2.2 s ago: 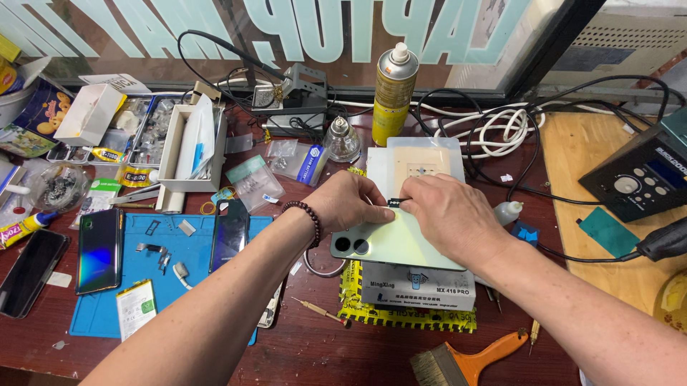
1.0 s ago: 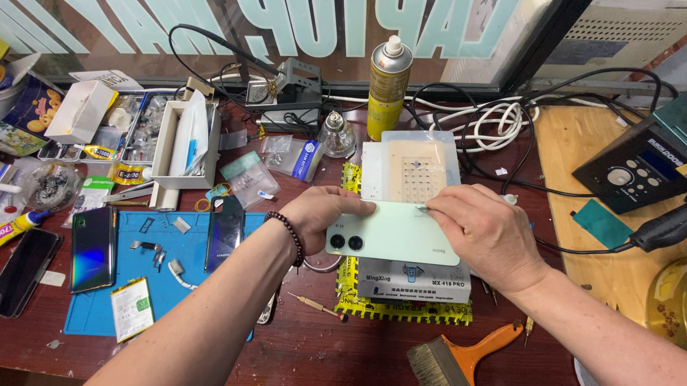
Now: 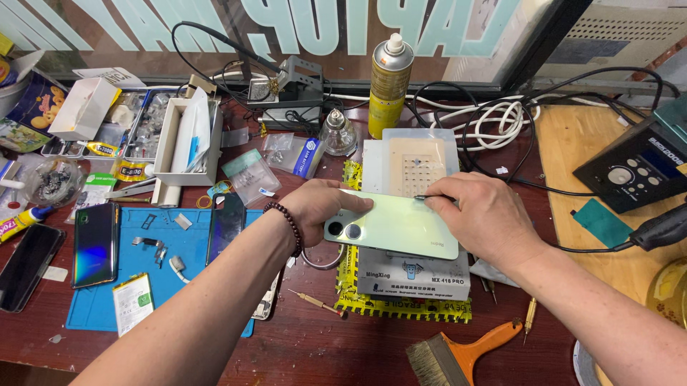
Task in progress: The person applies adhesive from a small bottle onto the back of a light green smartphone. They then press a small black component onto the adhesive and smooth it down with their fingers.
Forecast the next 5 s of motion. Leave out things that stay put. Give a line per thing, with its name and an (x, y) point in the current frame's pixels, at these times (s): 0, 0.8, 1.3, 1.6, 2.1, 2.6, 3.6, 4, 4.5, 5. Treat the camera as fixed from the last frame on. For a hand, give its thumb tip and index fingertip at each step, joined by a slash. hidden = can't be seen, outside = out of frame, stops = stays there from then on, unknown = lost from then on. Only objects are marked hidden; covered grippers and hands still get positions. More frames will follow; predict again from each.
right hand: (432, 202)/(433, 195) (431, 202)/(432, 194) (431, 198)/(433, 192) (431, 204)/(432, 200) (424, 197)/(426, 190) (422, 201)/(423, 197) (418, 197)/(419, 192) (416, 199)/(417, 192) stops

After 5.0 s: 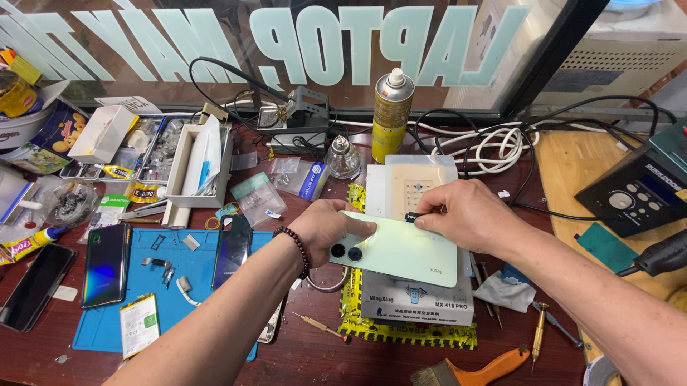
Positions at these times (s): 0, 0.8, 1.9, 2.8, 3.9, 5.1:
left hand: (374, 228)/(367, 220) (369, 225)/(361, 219) (370, 224)/(360, 218) (371, 227)/(364, 216) (358, 222)/(358, 209) (361, 217)/(354, 204)
right hand: (421, 226)/(422, 219) (421, 225)/(426, 217) (430, 222)/(425, 213) (444, 202)/(439, 194) (531, 185)/(530, 176) (488, 235)/(498, 219)

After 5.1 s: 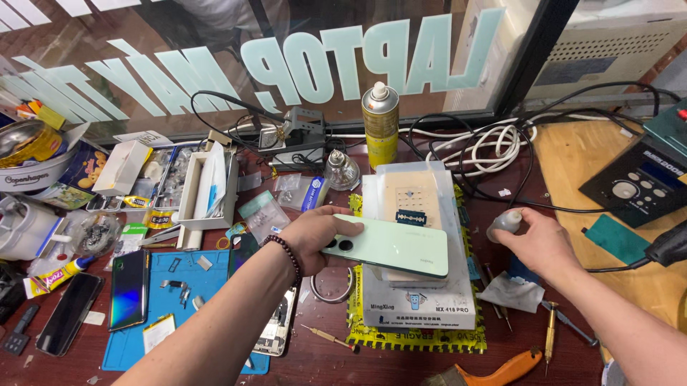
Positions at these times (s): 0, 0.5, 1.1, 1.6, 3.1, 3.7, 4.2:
small translucent squeeze bottle: (505, 224) (502, 222) (469, 225) (535, 189) hidden hidden hidden
left hand: (360, 227)/(354, 215) (363, 224)/(361, 213) (368, 228)/(365, 213) (369, 228)/(365, 216) (374, 235)/(364, 219) stops
right hand: (495, 234)/(504, 218) (491, 239)/(490, 205) (467, 239)/(459, 210) (542, 190)/(529, 177) (419, 224)/(425, 219) stops

